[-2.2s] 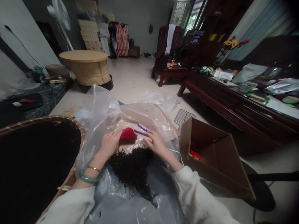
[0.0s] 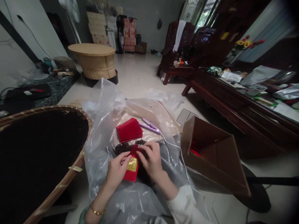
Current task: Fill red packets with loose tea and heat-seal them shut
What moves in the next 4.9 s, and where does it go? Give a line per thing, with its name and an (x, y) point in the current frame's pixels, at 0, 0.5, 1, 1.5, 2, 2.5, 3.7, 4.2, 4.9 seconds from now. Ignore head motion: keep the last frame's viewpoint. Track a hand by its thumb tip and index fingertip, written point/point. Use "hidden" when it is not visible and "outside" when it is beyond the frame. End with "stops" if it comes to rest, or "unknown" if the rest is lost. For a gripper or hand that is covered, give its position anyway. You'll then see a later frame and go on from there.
red foil packet with gold label: (132, 165) (135, 150) (136, 153) (138, 151) (138, 159) (138, 160) (126, 152) (131, 147) (133, 149)
handful of dark tea leaves: hidden hidden hidden hidden hidden hidden (139, 150) (151, 141) (142, 142)
left hand: (131, 156)/(132, 154) (128, 152)/(131, 147) (130, 155)/(135, 148) (132, 154)/(135, 145) (135, 163)/(139, 149) (131, 162)/(138, 152) (123, 154)/(124, 143) (128, 151)/(128, 139) (130, 153)/(132, 140)
right hand: (140, 150)/(137, 147) (141, 148)/(140, 150) (136, 155)/(134, 158) (140, 149)/(134, 154) (138, 157)/(132, 160) (141, 156)/(132, 166) (141, 158)/(136, 145) (151, 146)/(144, 137) (148, 148)/(136, 146)

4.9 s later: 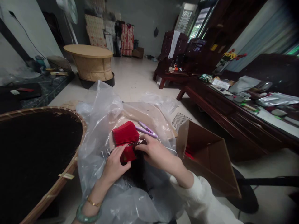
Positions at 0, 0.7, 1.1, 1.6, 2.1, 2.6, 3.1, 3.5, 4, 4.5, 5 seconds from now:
red foil packet with gold label: (129, 154) (127, 155) (128, 156) (125, 156) (121, 157) (123, 152) (125, 150) (126, 152) (121, 156) (125, 154) (128, 158)
left hand: (126, 158)/(129, 144) (126, 159)/(127, 144) (127, 160)/(129, 145) (125, 159)/(128, 145) (124, 156)/(123, 146) (126, 154)/(124, 143) (127, 153)/(123, 139) (129, 154)/(122, 139) (127, 158)/(126, 149) (128, 158)/(125, 156) (121, 159)/(128, 154)
right hand: (145, 152)/(133, 150) (136, 156)/(130, 150) (135, 154)/(131, 142) (134, 154)/(127, 150) (142, 160)/(137, 145) (144, 148)/(141, 145) (133, 148)/(130, 136) (132, 147)/(126, 144) (125, 157)/(120, 155) (134, 153)/(133, 156) (139, 151)/(136, 146)

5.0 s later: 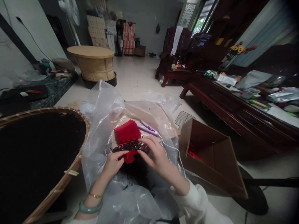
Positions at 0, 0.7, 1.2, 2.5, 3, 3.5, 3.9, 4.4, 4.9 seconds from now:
red foil packet with gold label: (130, 156) (128, 154) (132, 152) (136, 159) (136, 162) (139, 163) (139, 169) (139, 160) (133, 159)
left hand: (123, 157)/(130, 152) (121, 155)/(126, 150) (123, 156)/(130, 150) (135, 164)/(135, 149) (134, 151)/(129, 150) (135, 154)/(133, 146) (137, 156)/(134, 151) (141, 175)/(137, 174) (135, 162)/(135, 150)
right hand: (140, 149)/(137, 144) (149, 142)/(145, 143) (136, 148)/(137, 158) (142, 153)/(139, 156) (141, 151)/(144, 146) (142, 152)/(144, 155) (138, 153)/(139, 155) (146, 146)/(150, 152) (141, 157)/(141, 159)

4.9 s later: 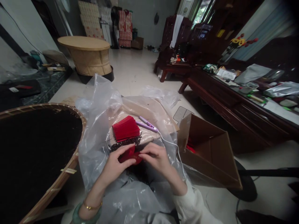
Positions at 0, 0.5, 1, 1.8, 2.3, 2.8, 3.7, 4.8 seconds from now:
red foil packet with gold label: (131, 157) (129, 167) (133, 159) (135, 168) (133, 164) (134, 166) (135, 173) (130, 151)
left hand: (134, 159)/(134, 147) (131, 152)/(125, 153) (129, 153)/(128, 156) (143, 163)/(140, 156) (140, 164)/(137, 161) (138, 168)/(139, 164) (143, 168)/(142, 166) (139, 145)/(136, 141)
right hand: (140, 155)/(139, 156) (136, 152)/(137, 149) (138, 153)/(136, 155) (133, 152)/(134, 155) (132, 164)/(131, 155) (131, 166)/(133, 163) (128, 160)/(130, 161) (144, 129)/(146, 123)

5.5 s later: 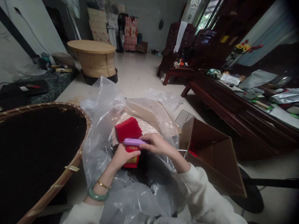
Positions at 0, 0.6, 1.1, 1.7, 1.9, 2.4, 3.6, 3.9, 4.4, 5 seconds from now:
red foil packet with gold label: (132, 157) (133, 155) (131, 159) (130, 160) (131, 160) (132, 158) (133, 157) (134, 157) (133, 156) (195, 145)
purple heat sealer: (136, 142) (137, 140) (137, 144) (136, 144) (136, 144) (137, 143) (150, 127) (148, 130) (152, 132) (152, 132)
left hand: (141, 150)/(139, 140) (140, 153)/(138, 148) (133, 143)/(133, 140) (133, 143)/(133, 140) (133, 143)/(133, 140) (134, 142)/(133, 138) (133, 141)/(132, 143) (134, 141)/(133, 143) (133, 142)/(130, 144) (124, 137)/(123, 134)
right hand: (138, 146)/(136, 145) (139, 144)/(138, 145) (136, 147)/(135, 144) (135, 146)/(136, 149) (135, 146)/(135, 149) (136, 146)/(136, 148) (149, 130)/(150, 127) (143, 134)/(143, 131) (136, 144)/(135, 146) (183, 138)/(181, 137)

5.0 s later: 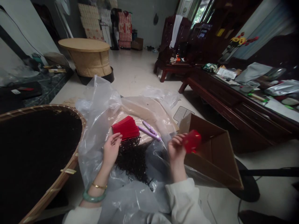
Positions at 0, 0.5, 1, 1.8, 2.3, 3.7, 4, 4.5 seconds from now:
red foil packet with gold label: (192, 141) (174, 124) (169, 124) (169, 126) (188, 133) hidden hidden hidden
left hand: (121, 137)/(120, 134) (122, 139)/(123, 139) (120, 140)/(122, 139) (125, 136)/(125, 134) (131, 133)/(129, 133) (121, 142)/(121, 142) (123, 141)/(123, 142) (121, 142)/(123, 138)
right hand: (180, 135)/(178, 134) (177, 132)/(168, 132) (163, 126)/(164, 124) (168, 127)/(168, 126) (181, 139)/(179, 133) (128, 144)/(128, 141) (127, 149)/(128, 155) (134, 144)/(128, 148)

